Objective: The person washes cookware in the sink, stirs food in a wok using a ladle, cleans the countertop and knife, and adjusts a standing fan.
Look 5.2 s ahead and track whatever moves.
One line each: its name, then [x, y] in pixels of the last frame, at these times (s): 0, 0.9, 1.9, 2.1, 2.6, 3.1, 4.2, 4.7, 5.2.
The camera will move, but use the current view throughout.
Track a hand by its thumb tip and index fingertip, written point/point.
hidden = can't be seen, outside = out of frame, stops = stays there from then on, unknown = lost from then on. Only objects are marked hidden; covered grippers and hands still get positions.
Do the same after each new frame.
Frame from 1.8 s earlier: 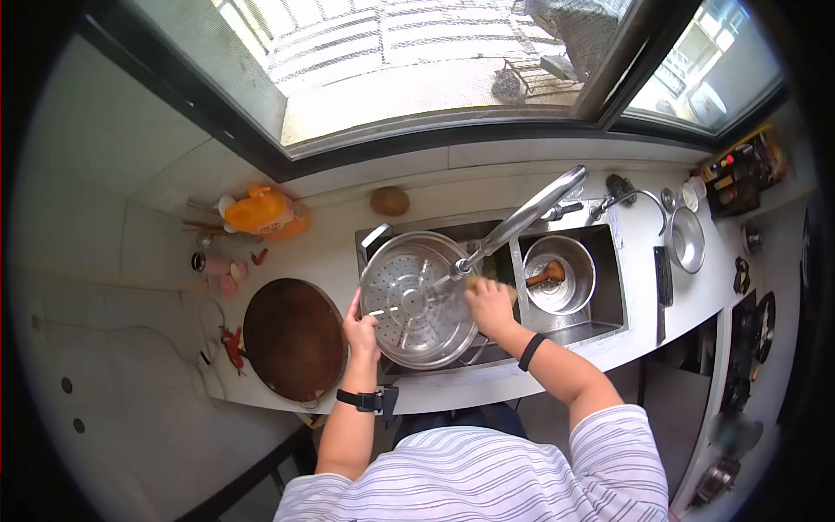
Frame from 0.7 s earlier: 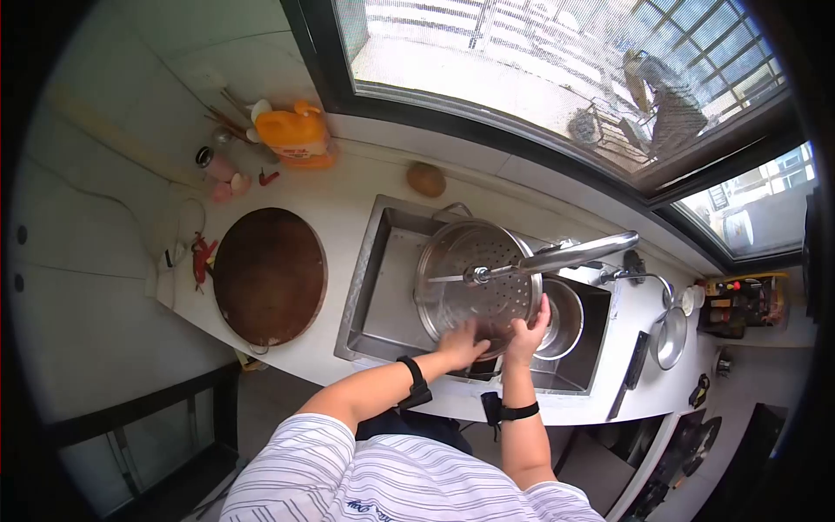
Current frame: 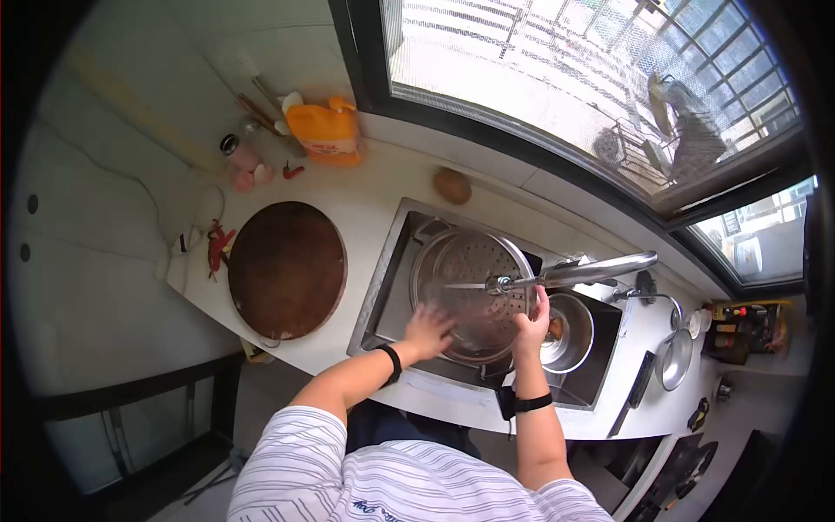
perforated steel steamer basket: [475, 295] [467, 311] [464, 276] [479, 286] [518, 310] [319, 294] outside outside outside
left hand: [448, 347]/[449, 313] [397, 242]/[394, 248] [381, 303]/[384, 317] [393, 367]/[383, 370] [428, 426]/[415, 420] [244, 360]/[244, 313] [417, 497]/[444, 468] outside outside
right hand: [519, 317]/[538, 286] [490, 289]/[482, 279] [456, 278]/[475, 267] [443, 268]/[461, 252] [355, 302]/[369, 258] [421, 343]/[426, 306] [529, 499]/[538, 483] outside outside

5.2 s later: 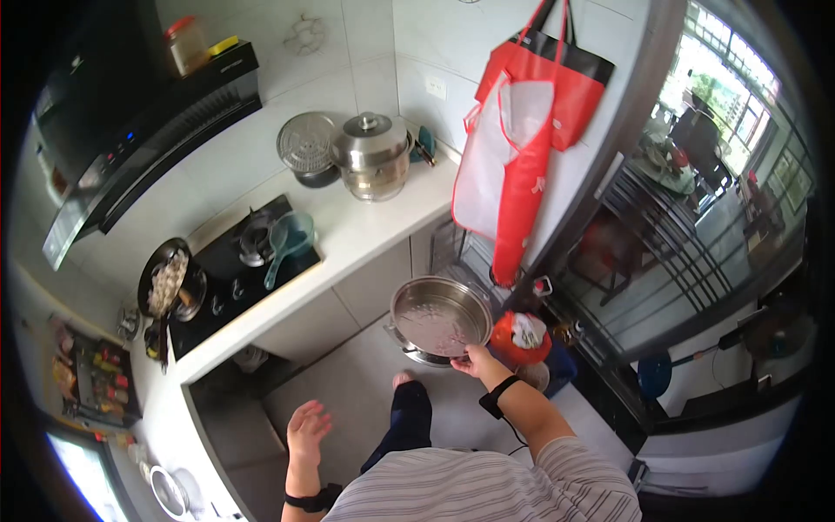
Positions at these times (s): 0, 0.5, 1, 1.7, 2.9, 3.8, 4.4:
perforated steel steamer basket: [441, 317] [467, 256] stops
long-handled steel skimmer: hidden [457, 312] [477, 297] [458, 300] outside hidden hidden
left hand: [314, 416]/[314, 404] [404, 324]/[403, 323] [459, 315]/[454, 316] [431, 329]/[422, 328] outside unknown
right hand: [462, 346]/[454, 350] [479, 276]/[485, 276] [514, 291]/[510, 292] [471, 302]/[477, 293] outside outside outside/[444, 521]

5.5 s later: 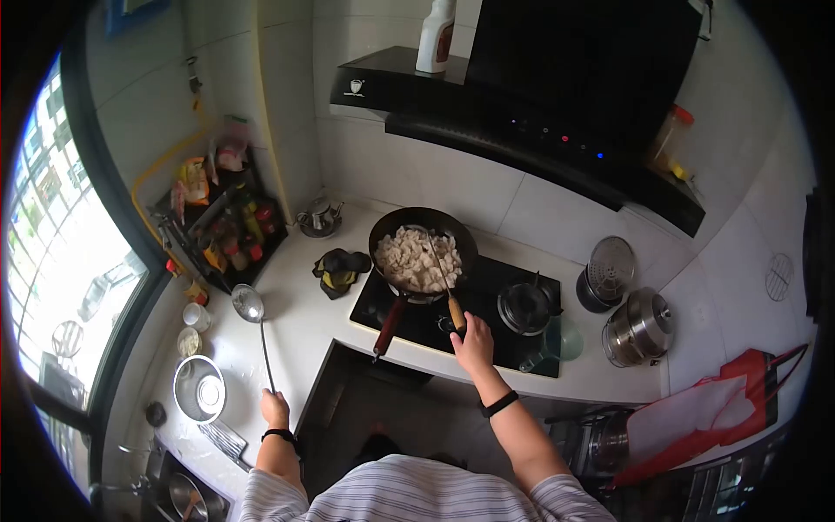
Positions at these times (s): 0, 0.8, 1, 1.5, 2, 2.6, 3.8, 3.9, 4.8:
steel ladle with wooden handle: [444, 278] [420, 211] [429, 197] [445, 203] [444, 226] [445, 207] [421, 230] [418, 235] [430, 205]
left hand: [278, 393]/[272, 395] [386, 329]/[391, 331] [392, 332]/[393, 332] stops
right hand: [454, 336]/[469, 314] [478, 306]/[478, 292] [505, 306]/[502, 291] [541, 327]/[542, 309] [490, 326]/[496, 313] [479, 288]/[483, 285] [504, 351]/[508, 337] [494, 349]/[498, 334] [474, 283]/[474, 286]

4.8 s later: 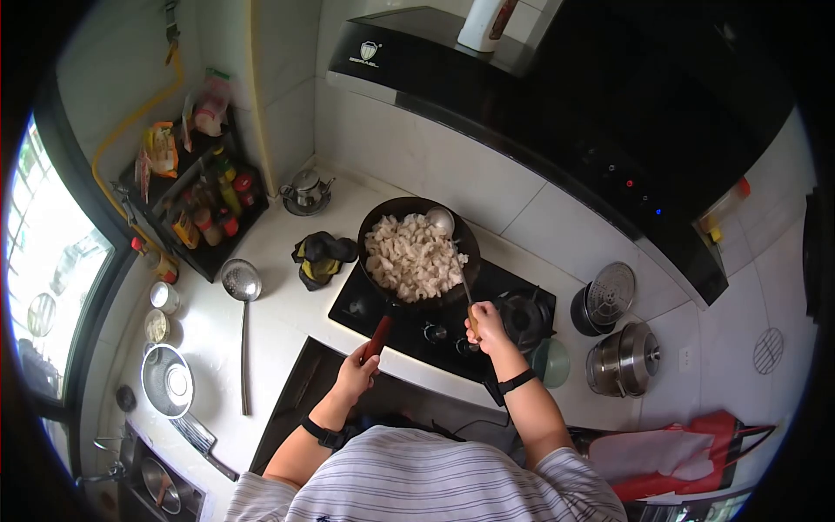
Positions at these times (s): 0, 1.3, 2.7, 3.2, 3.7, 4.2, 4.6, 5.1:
steel ladle with wooden handle: [462, 274] [464, 268] [471, 272] [476, 274] [293, 369] [163, 486] [174, 504] [173, 428]
left hand: [379, 358]/[377, 344] [379, 356]/[375, 345] [321, 391]/[317, 382] [309, 408]/[304, 399] [240, 469]/[233, 461] outside outside [197, 503]/[188, 495]
right hand: [473, 305]/[473, 307] [491, 292]/[486, 298] [492, 299]/[490, 301] [506, 288]/[499, 297] [372, 376]/[354, 395] [193, 476]/[193, 489] [201, 506]/[204, 503] [256, 478]/[241, 463]

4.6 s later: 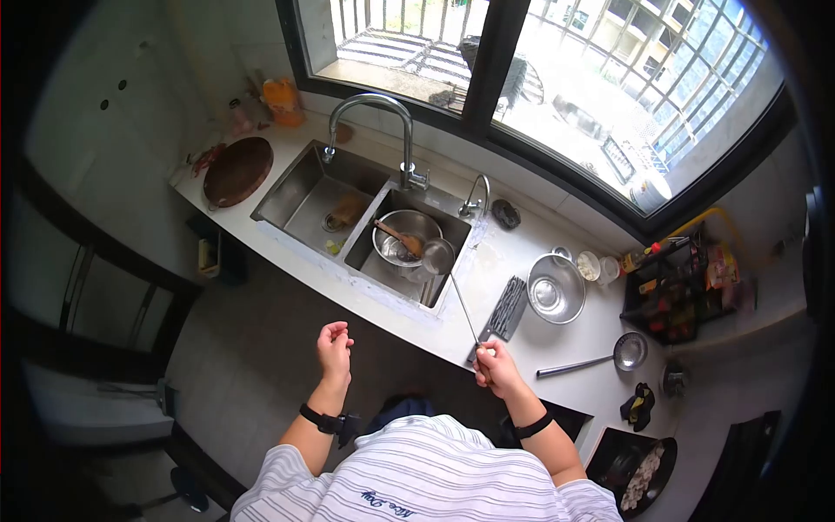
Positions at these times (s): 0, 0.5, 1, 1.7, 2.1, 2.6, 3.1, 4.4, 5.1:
steel ladle with wooden handle: [461, 303] [615, 368] outside [637, 516] [646, 515] [661, 492] [558, 373] outside outside
left hand: [345, 333]/[345, 324] [492, 351]/[499, 342] [603, 467]/[609, 460] [606, 480]/[612, 470] [606, 459]/[614, 450] [571, 421]/[579, 408] [418, 342]/[421, 327] [607, 469]/[614, 460] [607, 483]/[609, 470]
right hand: [479, 350]/[480, 351] [581, 447]/[601, 438] outside outside outside outside [578, 432]/[564, 426] outside outside

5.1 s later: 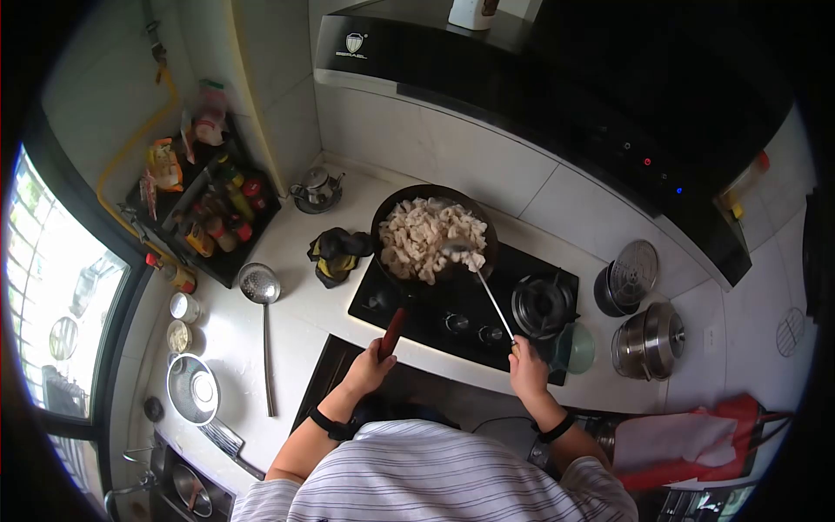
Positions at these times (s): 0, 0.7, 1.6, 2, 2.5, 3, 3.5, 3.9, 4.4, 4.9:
steel ladle with wooden handle: [491, 296] [441, 267] [480, 294] [494, 259] [469, 275] [491, 314] [477, 310] [483, 279] [469, 264] [482, 287]
right hand: [511, 356]/[517, 337] [477, 316]/[475, 295] [514, 359]/[517, 337] [511, 304]/[514, 293] [496, 324]/[496, 314] [530, 389]/[537, 367] [501, 374]/[509, 356] [490, 336]/[499, 325] [478, 305]/[486, 294] [514, 347]/[518, 326]

